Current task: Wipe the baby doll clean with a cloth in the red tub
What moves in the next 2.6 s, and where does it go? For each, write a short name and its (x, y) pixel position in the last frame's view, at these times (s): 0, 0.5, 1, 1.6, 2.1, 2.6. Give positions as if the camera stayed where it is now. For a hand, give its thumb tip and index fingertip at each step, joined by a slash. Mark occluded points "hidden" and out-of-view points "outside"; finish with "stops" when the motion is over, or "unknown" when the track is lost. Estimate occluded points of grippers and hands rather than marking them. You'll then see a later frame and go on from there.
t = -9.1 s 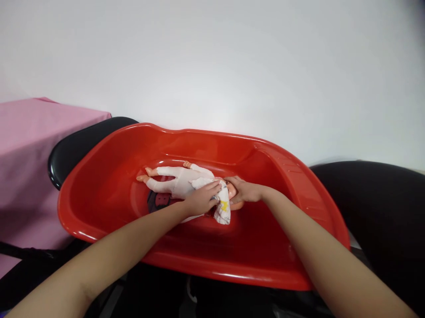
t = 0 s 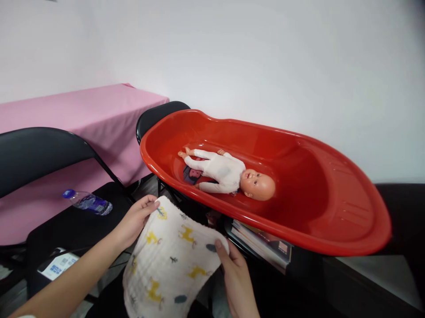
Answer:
white cloth with yellow animal print: (169, 262) (166, 265) (155, 285) (159, 288) (159, 277) (164, 269)
left hand: (163, 200)/(159, 203) (152, 213)/(153, 211) (120, 266)/(114, 272) (142, 265)/(152, 242) (161, 245)/(165, 221) (167, 242)/(171, 218)
right hand: (216, 238)/(210, 235) (214, 263)/(208, 259) outside (179, 299)/(175, 287) (171, 267)/(182, 239) (180, 268)/(187, 241)

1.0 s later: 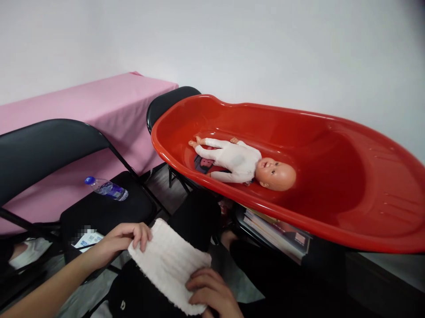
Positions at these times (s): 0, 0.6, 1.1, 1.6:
white cloth with yellow animal print: (170, 264) (174, 267) (174, 257) (179, 251)
left hand: (138, 245)/(133, 250) (158, 246)/(166, 226) (174, 230)/(178, 207) (180, 227)/(183, 205)
right hand: (201, 304)/(189, 307) (193, 278)/(188, 267) (185, 250)/(194, 225) (193, 251)/(200, 227)

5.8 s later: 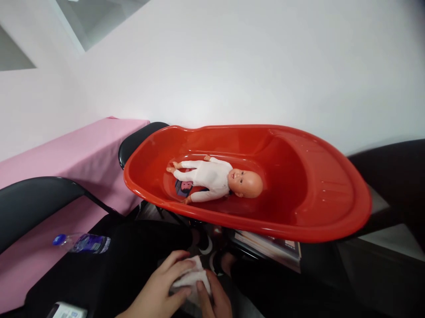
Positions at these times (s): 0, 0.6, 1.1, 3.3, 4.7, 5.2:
white cloth with yellow animal print: (193, 278) (186, 270) (193, 271) (193, 277) (184, 279) (183, 280)
left hand: (185, 291)/(199, 268) (181, 275)/(188, 278) (185, 276)/(199, 273) (189, 269)/(190, 261) unknown
right hand: (198, 281)/(196, 271) (193, 281)/(191, 278) (196, 281)/(191, 280) (194, 283)/(194, 275) (202, 269)/(202, 267) (189, 284)/(192, 256)

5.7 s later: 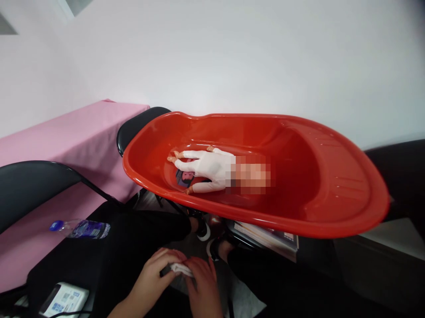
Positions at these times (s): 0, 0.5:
left hand: (181, 269)/(184, 266) (174, 258)/(178, 259)

